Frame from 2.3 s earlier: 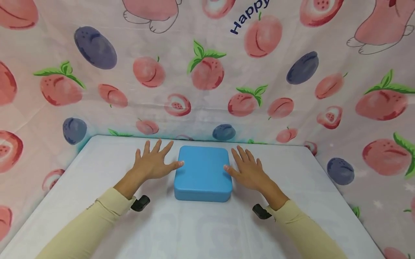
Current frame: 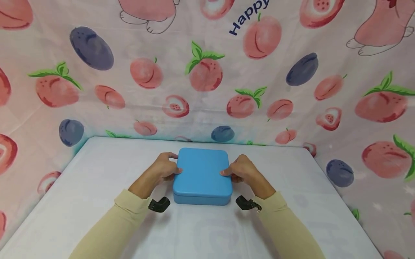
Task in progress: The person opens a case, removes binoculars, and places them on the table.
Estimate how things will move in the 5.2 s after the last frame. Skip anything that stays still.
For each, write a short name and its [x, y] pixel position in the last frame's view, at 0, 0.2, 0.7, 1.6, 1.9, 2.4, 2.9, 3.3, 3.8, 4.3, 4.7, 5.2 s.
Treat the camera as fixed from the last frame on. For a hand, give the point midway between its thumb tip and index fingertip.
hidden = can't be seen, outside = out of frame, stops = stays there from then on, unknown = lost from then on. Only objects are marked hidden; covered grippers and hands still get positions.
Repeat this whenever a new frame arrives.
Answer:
square blue case lid: [203, 170] [203, 170] [202, 169] [199, 165] [195, 165] [183, 164] [170, 165] [160, 165] [147, 164] [138, 165] [132, 166] [124, 167]
left hand: [181, 163] [181, 162] [180, 162] [175, 155] [172, 154] [159, 153] [145, 152] [136, 152] [122, 152] [114, 153] [109, 153] [101, 157]
right hand: [225, 171] [226, 170] [225, 169] [223, 155] [221, 155] [211, 154] [200, 155] [192, 154] [180, 152] [171, 153] [165, 153] [158, 155]

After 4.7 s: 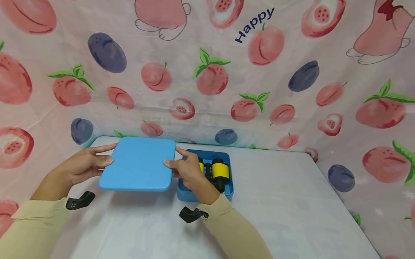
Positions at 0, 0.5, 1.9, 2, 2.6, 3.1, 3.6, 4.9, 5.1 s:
square blue case lid: [140, 163] [133, 164] [127, 171] [126, 171] [127, 174] stops
left hand: [118, 151] [111, 154] [109, 158] [109, 159] [107, 165] [108, 167] [108, 167] [103, 164] [115, 161]
right hand: [172, 153] [165, 154] [158, 161] [157, 162] [157, 165] [157, 166] [158, 167] [160, 159] [174, 157]

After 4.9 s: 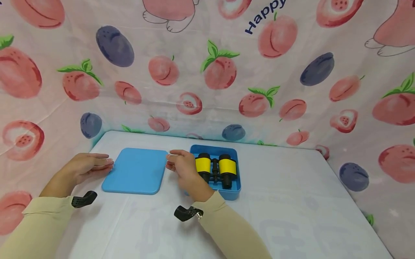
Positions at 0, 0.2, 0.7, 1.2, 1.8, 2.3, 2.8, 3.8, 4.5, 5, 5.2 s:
yellow and black binoculars: [215, 169] [215, 169] [215, 169] [215, 169] [213, 169] [214, 165] [219, 161] [244, 157] [258, 157] [266, 158] [270, 157]
left hand: [113, 159] [124, 156] [174, 160] [190, 167] stops
right hand: [169, 153] [182, 151] [210, 154] [212, 171] [209, 172] [211, 167] [216, 163] [240, 159] [254, 159] [263, 159] [267, 160]

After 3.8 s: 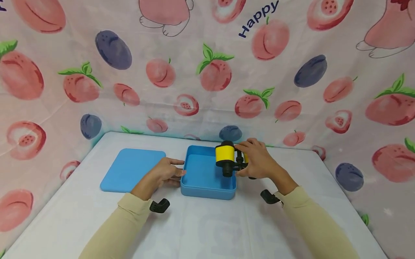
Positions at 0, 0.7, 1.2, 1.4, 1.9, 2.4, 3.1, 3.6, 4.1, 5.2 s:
yellow and black binoculars: [239, 158] [253, 157] [262, 158] [265, 158] [271, 157] [276, 155] [275, 159] [272, 162] [271, 164] [268, 169]
right hand: [235, 159] [250, 159] [258, 160] [262, 160] [268, 159] [272, 158] [273, 162] [270, 164] [269, 166] [265, 171]

